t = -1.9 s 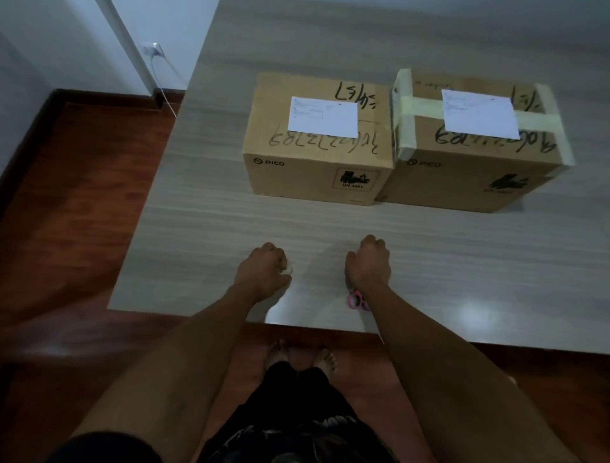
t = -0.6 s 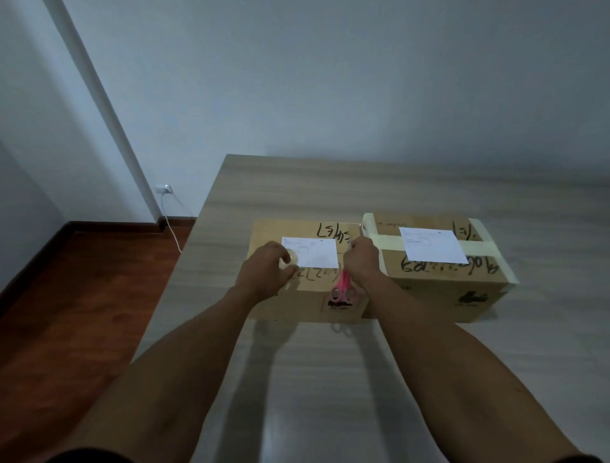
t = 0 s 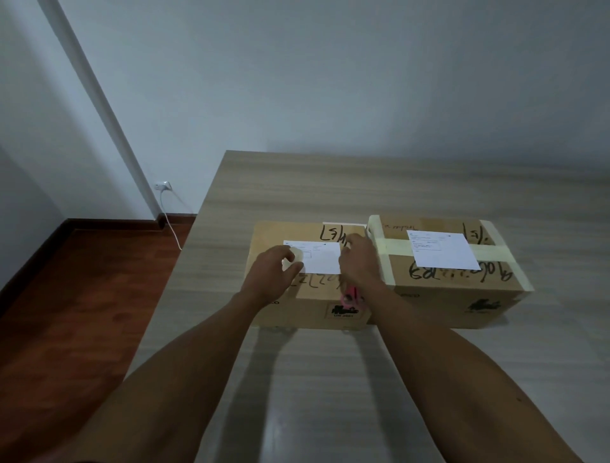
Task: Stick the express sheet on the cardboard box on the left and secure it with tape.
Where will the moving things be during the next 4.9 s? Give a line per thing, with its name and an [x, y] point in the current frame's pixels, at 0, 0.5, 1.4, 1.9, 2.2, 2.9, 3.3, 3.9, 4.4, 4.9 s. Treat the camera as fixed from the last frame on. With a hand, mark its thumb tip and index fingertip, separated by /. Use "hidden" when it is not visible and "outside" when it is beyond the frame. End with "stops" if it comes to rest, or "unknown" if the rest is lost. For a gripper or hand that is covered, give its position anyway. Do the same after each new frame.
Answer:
small roll of clear tape: [294, 257] [305, 247] [311, 257] [315, 263] [320, 264] [323, 258] [323, 264] [315, 268] [302, 256] [296, 247]
pink-handled scissors: [350, 289] [356, 286] [356, 286] [356, 286] [356, 286] [356, 286] [355, 292] [351, 275] [352, 239] [353, 242]
left hand: [301, 264]/[292, 263] [311, 252]/[306, 252] [313, 247]/[300, 268] [326, 259]/[311, 240] [328, 251]/[321, 233] [331, 259]/[330, 226] [330, 264]/[321, 233] [321, 269]/[314, 237] [310, 255]/[303, 223] [303, 249]/[299, 216]
right hand: [346, 250]/[346, 242] [317, 239]/[317, 235] [331, 226]/[330, 233] [331, 228]/[333, 231] [331, 221]/[332, 225] [329, 219]/[331, 209] [358, 285]/[362, 279] [348, 298]/[351, 289] [343, 254]/[361, 255] [347, 263]/[362, 260]

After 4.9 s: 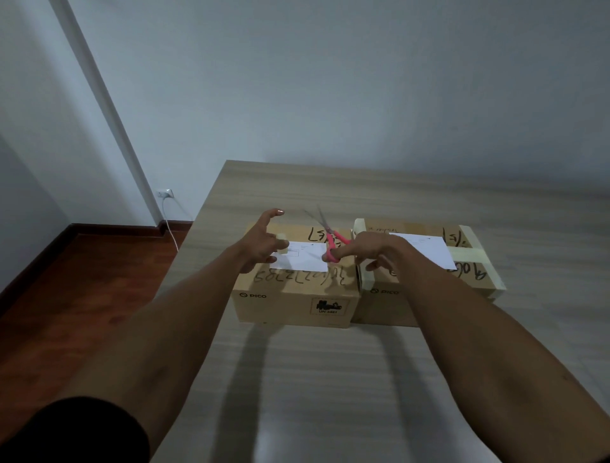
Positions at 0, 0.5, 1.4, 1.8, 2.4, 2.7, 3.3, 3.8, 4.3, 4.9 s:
small roll of clear tape: [281, 243] [290, 251] [295, 254] [291, 257] [280, 260] [272, 260] [275, 257] [279, 263] [284, 274] [276, 264]
pink-handled scissors: [332, 238] [329, 249] [330, 251] [327, 257] [334, 267] [332, 271] [336, 270] [331, 275] [337, 273] [337, 273]
left hand: [288, 245]/[285, 215] [293, 256]/[303, 225] [298, 254]/[309, 230] [294, 257]/[304, 235] [286, 263]/[283, 226] [281, 261]/[277, 225] [282, 258]/[278, 222] [285, 259]/[281, 222] [291, 267]/[289, 231] [276, 252]/[268, 236]
right hand: [326, 257]/[343, 257] [337, 268]/[347, 268] [338, 265]/[348, 267] [334, 274]/[348, 278] [332, 281]/[337, 278] [330, 285]/[332, 284] [335, 277]/[337, 282] [330, 260]/[330, 265] [293, 229]/[289, 220] [300, 222]/[310, 237]

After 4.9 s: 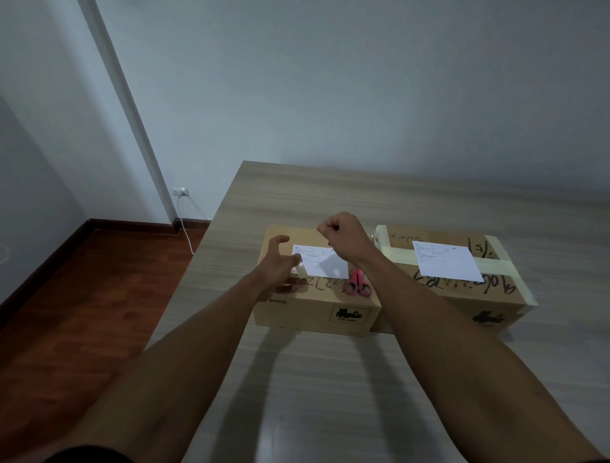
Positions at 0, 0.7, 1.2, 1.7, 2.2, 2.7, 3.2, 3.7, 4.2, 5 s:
small roll of clear tape: [298, 269] [296, 260] [294, 260] [294, 257] [284, 249] hidden hidden hidden hidden [275, 242]
strip of clear tape: hidden [308, 233] [308, 231] [307, 234] [300, 232] [299, 232] [296, 242] [295, 243] [296, 244] hidden
left hand: [299, 257]/[290, 240] [306, 231]/[304, 241] [304, 231]/[300, 241] [300, 237]/[300, 243] [294, 227]/[293, 233] [292, 227]/[290, 232] [289, 246]/[283, 244] [289, 245]/[283, 246] [296, 246]/[286, 246] [281, 223]/[283, 228]
right hand: [324, 228]/[334, 243] [318, 231]/[326, 245] [318, 228]/[325, 241] [316, 230]/[321, 240] [305, 235]/[314, 242] [299, 235]/[304, 239] [305, 242]/[310, 244] [306, 241]/[310, 243] [304, 243]/[307, 245] [322, 232]/[323, 236]

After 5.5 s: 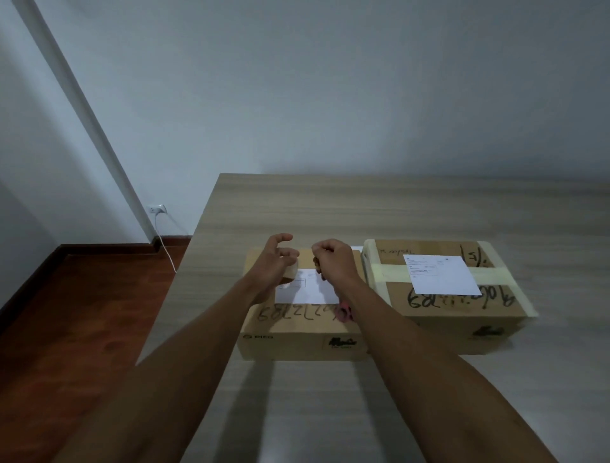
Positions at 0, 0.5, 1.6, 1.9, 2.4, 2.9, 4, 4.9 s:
small roll of clear tape: [290, 269] [298, 294] hidden hidden [310, 297] [316, 302] [296, 288] [297, 284]
pink-handled scissors: [344, 306] [344, 306] [344, 306] [344, 306] [344, 306] [344, 306] [352, 248] [343, 282]
left hand: [293, 259]/[292, 239] [300, 283]/[299, 257] [315, 275]/[309, 289] [312, 286]/[296, 302] [321, 295]/[314, 269] [326, 300]/[321, 270] [301, 283]/[294, 252] [300, 288]/[314, 257]
right hand: [317, 248]/[313, 252] [313, 283]/[308, 286] [321, 267]/[319, 269] [319, 257]/[318, 259] [317, 258]/[315, 257] [332, 264]/[338, 253] [362, 262]/[369, 250] [356, 298]/[356, 302]

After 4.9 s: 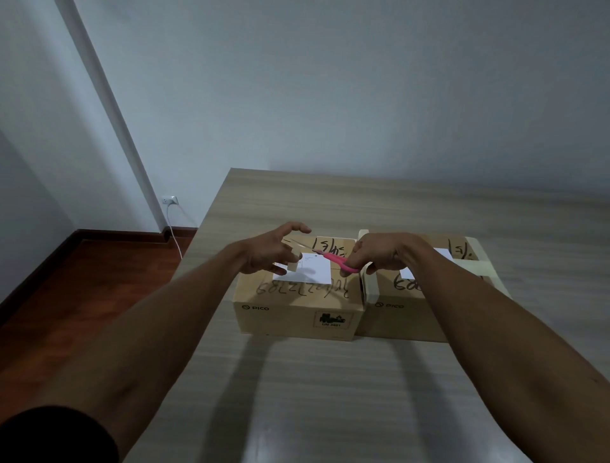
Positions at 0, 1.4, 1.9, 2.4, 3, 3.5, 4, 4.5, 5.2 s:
small roll of clear tape: [293, 258] [271, 267] hidden hidden hidden hidden [259, 281] stops
pink-handled scissors: [333, 258] [339, 284] [340, 289] stops
strip of clear tape: hidden hidden hidden [301, 229] [302, 231] [302, 232] [309, 238] [311, 235] [321, 239]
left hand: [295, 261]/[309, 235] [280, 259]/[281, 225] [287, 243]/[296, 222] [295, 239]/[310, 225] [295, 237]/[305, 223] [296, 237]/[310, 230] [301, 267]/[305, 235] [297, 238]/[297, 234] [312, 241]/[313, 240]
right hand: [344, 272]/[344, 275] [336, 303]/[336, 298] [343, 292]/[341, 298] [304, 235]/[300, 226] [309, 235]/[307, 239] [306, 234]/[305, 236] [314, 243]/[318, 250] [323, 237]/[326, 242] [330, 243]/[340, 248]

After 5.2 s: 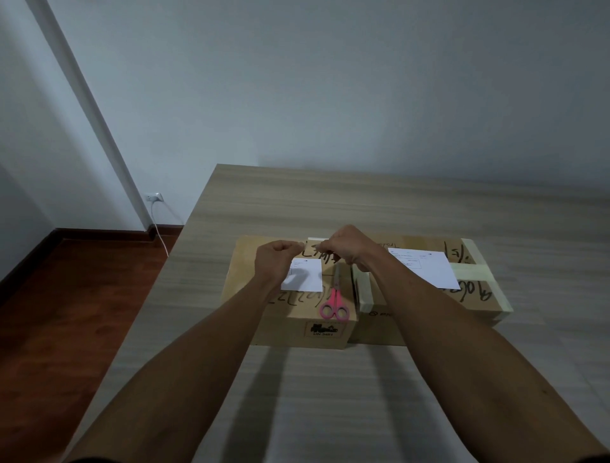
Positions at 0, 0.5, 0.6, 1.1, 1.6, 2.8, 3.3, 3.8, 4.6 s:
small roll of clear tape: [245, 291] [245, 291] [245, 291] [245, 291] [245, 291] [245, 291] [245, 294] [245, 297] [276, 281]
strip of clear tape: [311, 245] [316, 244] [317, 242] [322, 240] [318, 256] [311, 257] hidden hidden hidden
left hand: [302, 248]/[302, 246] [306, 243]/[310, 248] [307, 240]/[308, 249] [313, 239]/[306, 253] [307, 250]/[305, 253] [304, 254]/[282, 243] [282, 248]/[275, 246] [255, 291]/[244, 278] [271, 294]/[272, 267]
right hand: [321, 250]/[332, 256] [326, 246]/[331, 250] [327, 243]/[331, 245] [328, 241]/[341, 244] [322, 260]/[332, 253] [318, 262]/[327, 253] [334, 251]/[335, 248] [326, 283]/[326, 285] [285, 286]/[286, 258]

